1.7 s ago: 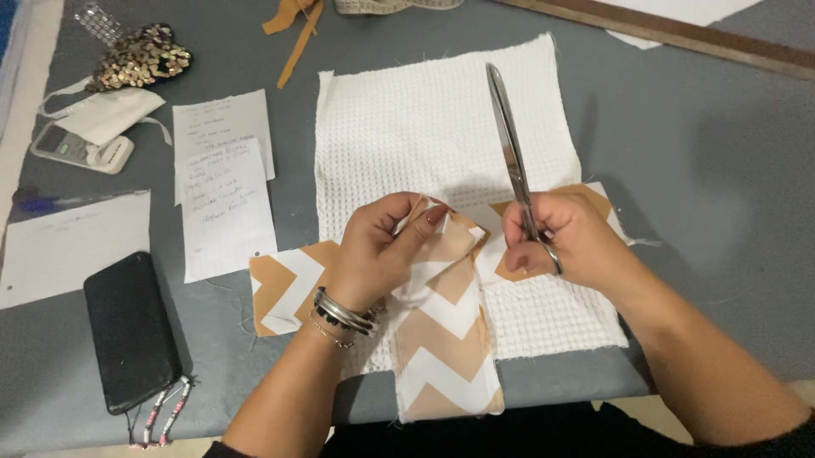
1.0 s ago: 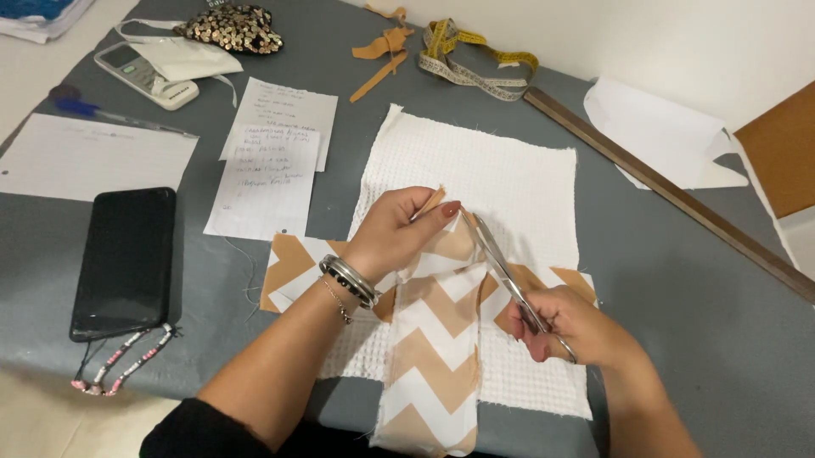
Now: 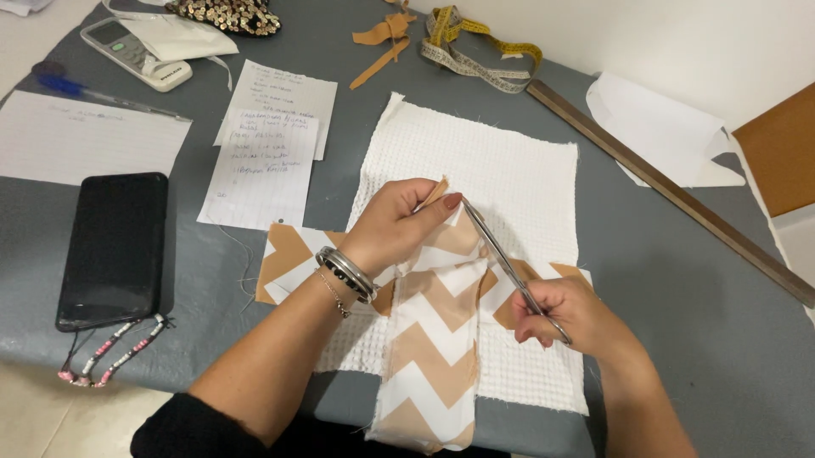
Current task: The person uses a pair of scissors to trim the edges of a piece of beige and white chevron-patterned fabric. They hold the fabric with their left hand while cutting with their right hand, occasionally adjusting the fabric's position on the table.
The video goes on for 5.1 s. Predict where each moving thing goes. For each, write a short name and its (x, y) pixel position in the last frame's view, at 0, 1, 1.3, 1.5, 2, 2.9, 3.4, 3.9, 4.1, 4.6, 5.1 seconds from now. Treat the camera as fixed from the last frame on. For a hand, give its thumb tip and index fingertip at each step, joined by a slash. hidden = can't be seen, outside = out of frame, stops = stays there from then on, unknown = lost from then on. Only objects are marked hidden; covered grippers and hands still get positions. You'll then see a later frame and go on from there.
metal scissors: (512, 274) (515, 282) (516, 277) (515, 277) (514, 276) (567, 248) (539, 261) (520, 258) (532, 251) stops
pale beige and white chevron fabric strip: (430, 321) (434, 321) (435, 321) (434, 321) (435, 322) (438, 321) (452, 338) stops
left hand: (450, 199)/(445, 217) (453, 204)/(435, 229) (453, 208)/(435, 232) (450, 206)/(434, 230) (451, 207)/(436, 231) (467, 229)/(469, 221) (501, 276)/(502, 258) (501, 281)/(499, 278) (502, 278)/(499, 276) (494, 270)/(494, 268) (499, 262)/(511, 250)
right hand: (509, 337)/(520, 327) (527, 356)/(525, 333) (514, 345)/(525, 332) (514, 343)/(523, 332) (511, 342)/(521, 333) (523, 312)/(524, 286) (507, 281)/(520, 263) (506, 281)/(512, 276) (510, 279)/(512, 274) (511, 275)/(513, 262) (508, 281)/(508, 275)

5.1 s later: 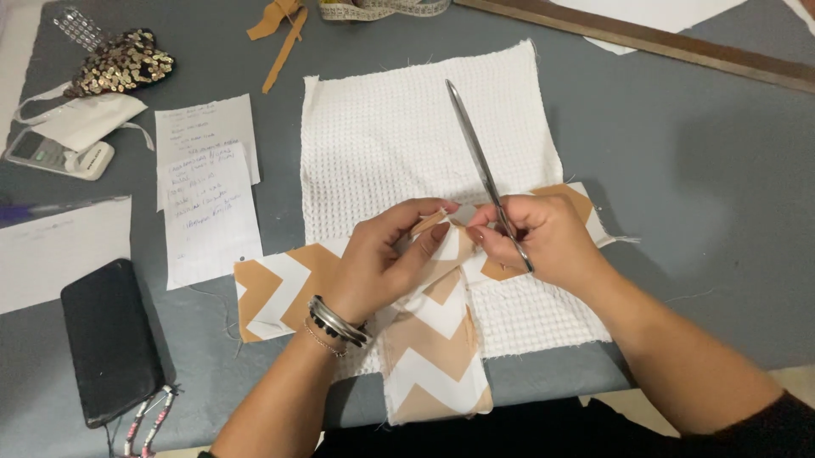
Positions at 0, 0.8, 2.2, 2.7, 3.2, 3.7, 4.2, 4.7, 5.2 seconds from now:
metal scissors: (490, 187) (501, 237) (498, 226) (503, 209) (483, 200) (491, 188) (485, 191) (490, 189) (503, 233)
pale beige and white chevron fabric strip: (432, 318) (407, 310) (415, 308) (414, 308) (428, 323) (432, 319) (432, 319) (424, 319) (416, 317)
left hand: (443, 225)/(452, 207) (372, 187)/(382, 190) (386, 191)/(395, 201) (389, 195)/(396, 202) (446, 237)/(449, 237) (450, 245)/(451, 236) (447, 242)/(446, 194) (421, 227)/(429, 211) (402, 206)/(406, 190)
right hand: (479, 231)/(478, 225) (525, 311)/(524, 279) (518, 284)/(530, 274) (518, 279)/(523, 262) (461, 235)/(463, 215) (474, 234)/(477, 224) (472, 237)/(474, 228) (475, 272)/(494, 247) (540, 296)/(549, 279)

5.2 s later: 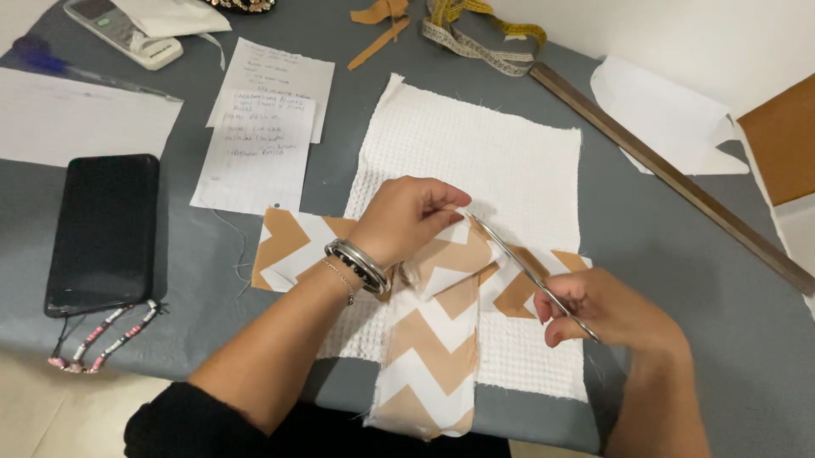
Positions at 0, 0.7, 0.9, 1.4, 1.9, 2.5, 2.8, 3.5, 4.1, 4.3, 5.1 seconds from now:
metal scissors: (530, 274) (532, 276) (532, 272) (527, 264) (528, 261) (524, 245) (518, 241) (537, 229) (541, 225) (540, 248) (524, 254)
pale beige and white chevron fabric strip: (432, 319) (431, 322) (431, 323) (432, 321) (432, 320) (447, 329) (450, 325) (449, 325) (446, 326) (442, 320) (431, 313)
left hand: (459, 215)/(466, 203) (461, 217)/(469, 207) (463, 217)/(468, 206) (464, 215)/(470, 202) (464, 213)/(472, 199) (494, 262)/(506, 226) (493, 262)/(505, 226) (498, 261)/(515, 240) (495, 257)/(497, 248) (481, 231)/(482, 221) (463, 190)/(470, 196)
right hand: (544, 340)/(560, 326) (547, 332)/(557, 325) (535, 329)/(557, 326) (523, 307)/(553, 317) (525, 309)/(560, 312) (501, 267)/(513, 257) (506, 262)/(518, 266) (510, 257)/(514, 250) (511, 259)/(516, 255) (515, 323)/(533, 296) (516, 308)/(569, 297)

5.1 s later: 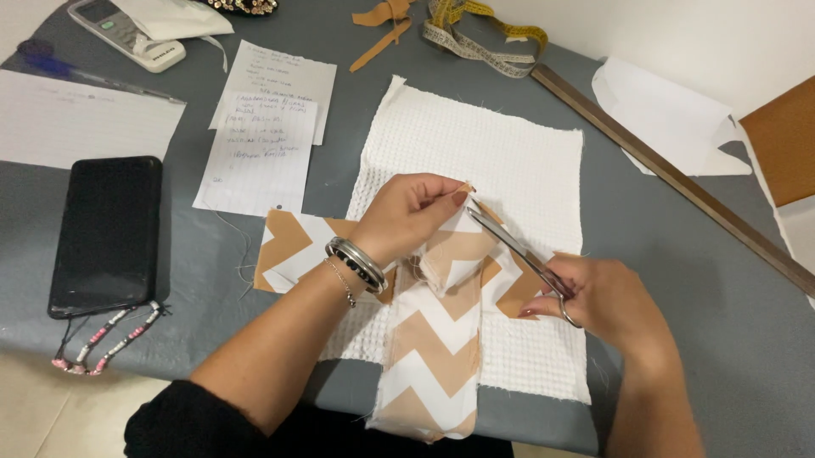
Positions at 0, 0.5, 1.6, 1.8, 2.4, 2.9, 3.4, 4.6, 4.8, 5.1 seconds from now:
metal scissors: (527, 257) (530, 254) (571, 242) (527, 245) (551, 231) (548, 235) (538, 230) (519, 267) (524, 265) (526, 264)
pale beige and white chevron fabric strip: (433, 317) (437, 316) (442, 325) (444, 331) (453, 330) (458, 329) (464, 331) (438, 310) stops
left hand: (466, 192)/(473, 198) (463, 199)/(475, 197) (485, 231)/(490, 222) (499, 258)/(499, 253) (498, 259)/(505, 260) (498, 249)/(512, 244) (501, 253)/(508, 249) (467, 181)/(472, 185) stops
right hand: (519, 311)/(572, 300) (521, 297)/(546, 289) (517, 271)/(526, 254) (506, 264)/(532, 277) (520, 257)/(525, 257) (514, 265)/(521, 258) (508, 265)/(516, 257) (574, 340)/(520, 329) (587, 327)/(532, 326) (594, 319)/(541, 323)

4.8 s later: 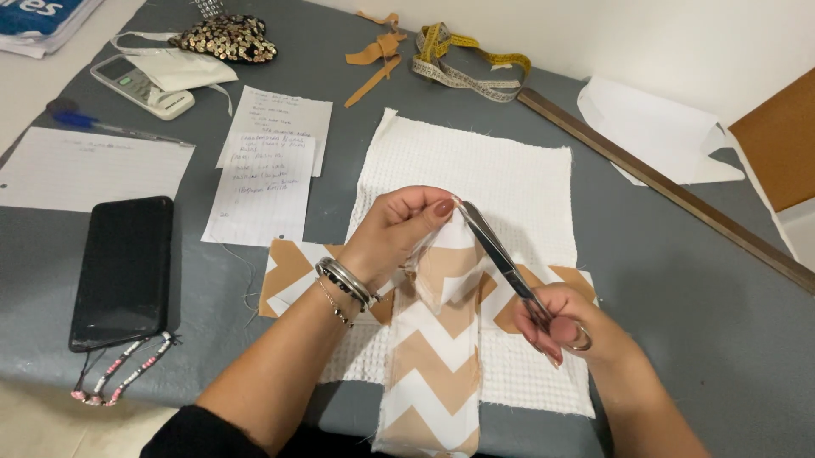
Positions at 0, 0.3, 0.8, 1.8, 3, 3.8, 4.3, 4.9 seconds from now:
metal scissors: (516, 280) (520, 279) (544, 272) (526, 281) (536, 295) (531, 294) (510, 285) (541, 258)
pale beige and white chevron fabric strip: (434, 328) (436, 328) (434, 326) (439, 333) (439, 335) (439, 336) (448, 336) (454, 351)
left hand: (452, 202)/(460, 202) (451, 203)/(459, 201) (448, 189)/(456, 188) (455, 213)/(467, 211) (462, 227)/(473, 224) (454, 232)/(469, 232) (460, 222)/(469, 220) (479, 260)/(487, 256)
right hand: (577, 337)/(529, 340) (587, 329)/(539, 337) (614, 318)/(547, 332) (599, 342)/(546, 344) (613, 359)/(551, 350) (561, 358)/(552, 349) (565, 361)/(529, 344) (580, 322)/(531, 313)

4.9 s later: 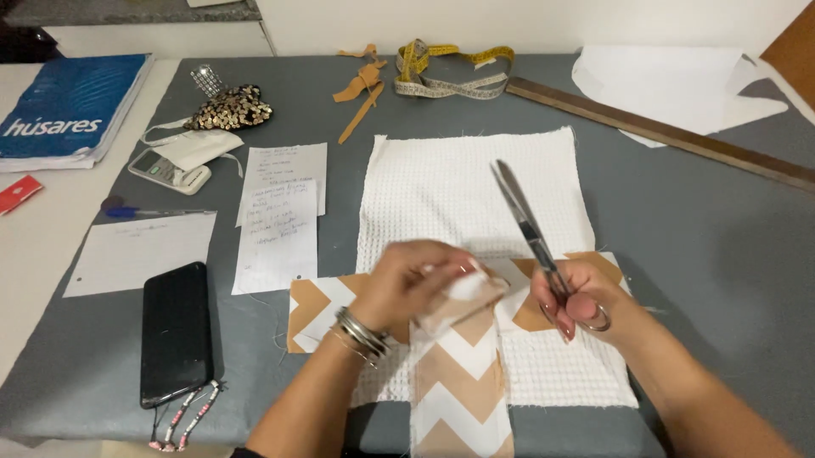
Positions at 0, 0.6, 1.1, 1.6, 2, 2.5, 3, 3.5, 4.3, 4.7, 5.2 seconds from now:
metal scissors: (540, 252) (522, 244) (530, 242) (548, 238) (513, 259) (515, 258) (527, 243) (526, 243) (503, 273) (506, 271) (511, 277)
pale beige and white chevron fabric strip: (457, 363) (473, 360) (480, 354) (481, 352) (484, 352) (478, 355) (481, 354) (475, 356) (445, 347) stops
left hand: (465, 270)/(474, 264) (487, 285)/(490, 275) (495, 279)/(500, 272) (480, 265)/(480, 276) (486, 266)/(486, 281) (486, 278)/(485, 276) (489, 271)/(491, 266) (481, 277)/(478, 271) (431, 229)/(432, 233) stops
right hand: (587, 312)/(547, 308) (499, 296)/(499, 281) (505, 288)/(507, 281) (511, 282)/(518, 270) (493, 282)/(536, 298) (505, 277)/(528, 291) (510, 276)/(517, 272) (505, 279)/(513, 276) (507, 329)/(522, 312) (506, 319)/(525, 306) (507, 331)/(517, 316)

